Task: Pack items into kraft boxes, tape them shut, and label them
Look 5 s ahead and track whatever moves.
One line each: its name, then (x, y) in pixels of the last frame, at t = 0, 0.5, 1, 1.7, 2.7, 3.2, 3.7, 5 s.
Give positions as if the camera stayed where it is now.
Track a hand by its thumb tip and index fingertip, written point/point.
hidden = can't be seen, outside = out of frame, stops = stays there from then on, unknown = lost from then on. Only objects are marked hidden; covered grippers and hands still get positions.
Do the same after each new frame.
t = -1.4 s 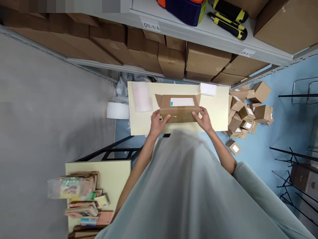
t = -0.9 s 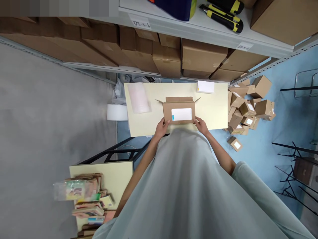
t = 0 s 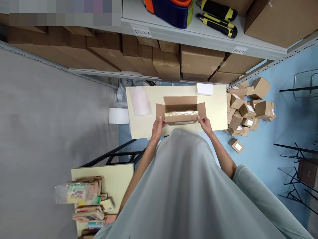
small kraft box with white labels: (181, 112) (181, 118) (182, 120) (182, 116) (161, 113) stops
pink item in white foam wrap: (141, 101) (141, 101) (141, 101) (141, 101) (141, 101) (141, 102) (131, 103) (180, 114)
left hand: (159, 115)/(163, 116) (170, 125)/(168, 118) (173, 130)/(171, 127) (174, 128)/(173, 127) (152, 119)/(146, 110) (138, 109)/(135, 106) (124, 106)/(129, 108) (180, 116)/(178, 112)
right hand: (198, 115)/(197, 118) (199, 119)/(196, 116) (196, 121)/(196, 122) (193, 105)/(191, 106) (167, 99)/(165, 96) (141, 108)/(142, 108) (129, 106)/(134, 103) (191, 110)/(191, 108)

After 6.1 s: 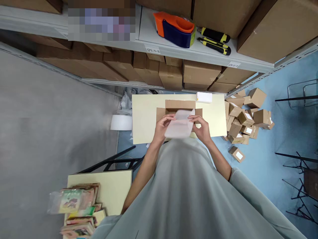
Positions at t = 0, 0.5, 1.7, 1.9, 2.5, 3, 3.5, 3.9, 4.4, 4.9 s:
small kraft box with white labels: (179, 108) (179, 108) (179, 108) (179, 108) (170, 114) (178, 114) (179, 114) (177, 111) (180, 111) (182, 114)
pink item in white foam wrap: (180, 124) (178, 119) (172, 108) (173, 116) (176, 118) (180, 116) (180, 116) (180, 116) (180, 116) hidden
left hand: (177, 122)/(175, 121) (174, 124)/(173, 121) (159, 123)/(155, 116) (159, 123)/(157, 120) (159, 123)/(158, 120) (166, 125)/(166, 121) (169, 133)/(171, 124) (169, 126)/(168, 119) (169, 117)/(164, 101) (170, 120)/(169, 115)
right hand: (189, 122)/(190, 123) (187, 123)/(189, 120) (183, 108)/(179, 106) (182, 114)/(177, 112) (182, 118)/(180, 116) (203, 119)/(204, 115) (198, 131)/(192, 125) (195, 124)/(192, 122) (193, 119)/(195, 107) (193, 121)/(193, 116)

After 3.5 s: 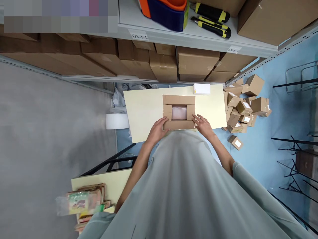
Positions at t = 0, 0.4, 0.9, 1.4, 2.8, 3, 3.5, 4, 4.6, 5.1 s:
orange and blue tape dispenser: (164, 12) (164, 12) (164, 12) (164, 12) (164, 12) (164, 12) (164, 12) (162, 5) (169, 70) (184, 112)
left hand: (169, 129)/(170, 120) (168, 122)/(166, 115) (167, 113)/(160, 96) (168, 116)/(167, 111) (168, 112)/(166, 111) stops
right hand: (199, 125)/(191, 119) (194, 119)/(192, 117) (192, 113)/(193, 100) (193, 115)/(192, 110) (194, 109)/(193, 107) (194, 109)/(193, 107) (187, 89)/(184, 86) (151, 13)/(166, 5) (169, 83)/(173, 77) (185, 118)/(187, 116)

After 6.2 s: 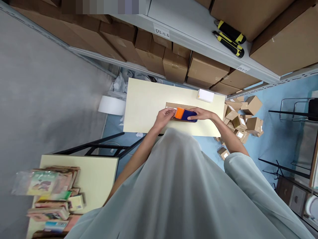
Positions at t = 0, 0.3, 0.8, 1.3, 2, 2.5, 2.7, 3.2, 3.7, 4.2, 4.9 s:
orange and blue tape dispenser: (186, 115) (186, 115) (182, 114) (184, 114) (189, 114) (191, 116) (191, 116) (210, 116) (214, 116) (206, 115) (209, 104)
left hand: (176, 111)/(176, 112) (173, 112)/(173, 112) (168, 111)/(168, 112) (160, 110)/(160, 112) (163, 112)/(163, 113) (164, 110)/(158, 107) (183, 126)/(175, 105) (182, 122)/(175, 105) stops
right hand: (187, 120)/(188, 118) (186, 120)/(187, 118) (183, 120)/(186, 118) (185, 120)/(191, 120) (187, 120)/(194, 120) (186, 122)/(194, 120) (186, 122)/(194, 121) (204, 120)/(210, 122) (211, 120)/(216, 120) (203, 120)/(208, 119) unknown

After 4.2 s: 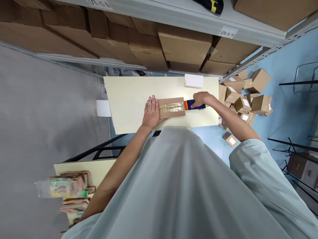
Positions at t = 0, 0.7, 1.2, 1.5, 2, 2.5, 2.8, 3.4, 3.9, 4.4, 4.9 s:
small kraft box with white labels: (170, 108) (171, 109) (173, 110) (173, 109) (172, 109) (169, 108) (168, 109) (168, 108) (166, 102) (168, 106) (168, 107)
orange and blue tape dispenser: (195, 104) (192, 91) (189, 76) outside outside outside stops
left hand: (171, 118)/(157, 99) (171, 117)/(158, 99) (168, 119)/(160, 100) (169, 121)/(161, 101) (168, 120)/(160, 100) (167, 113)/(157, 98) (163, 108)/(153, 106) (163, 107)/(151, 103) (156, 108)/(149, 101) (154, 115)/(154, 110) (154, 114)/(154, 109)

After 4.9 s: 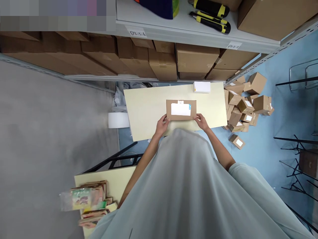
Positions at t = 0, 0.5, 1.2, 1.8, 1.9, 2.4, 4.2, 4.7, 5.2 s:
small kraft box with white labels: (181, 110) (180, 108) (180, 110) (179, 117) (179, 117) (179, 117) (193, 111) (212, 127) (232, 141)
left hand: (170, 118)/(169, 113) (167, 113)/(164, 107) (175, 119)/(166, 109) (166, 113)/(166, 114) (166, 113)/(166, 115) (163, 118)/(166, 122) (182, 117)/(181, 114) (202, 132)/(198, 127) (221, 139)/(220, 133)
right hand: (192, 116)/(194, 116) (196, 112)/(197, 107) (191, 117)/(194, 107) (192, 113)/(191, 116) (192, 113)/(191, 115) (190, 121)/(191, 118) (211, 119)/(209, 111) (227, 140)/(222, 136) (240, 156)/(232, 153)

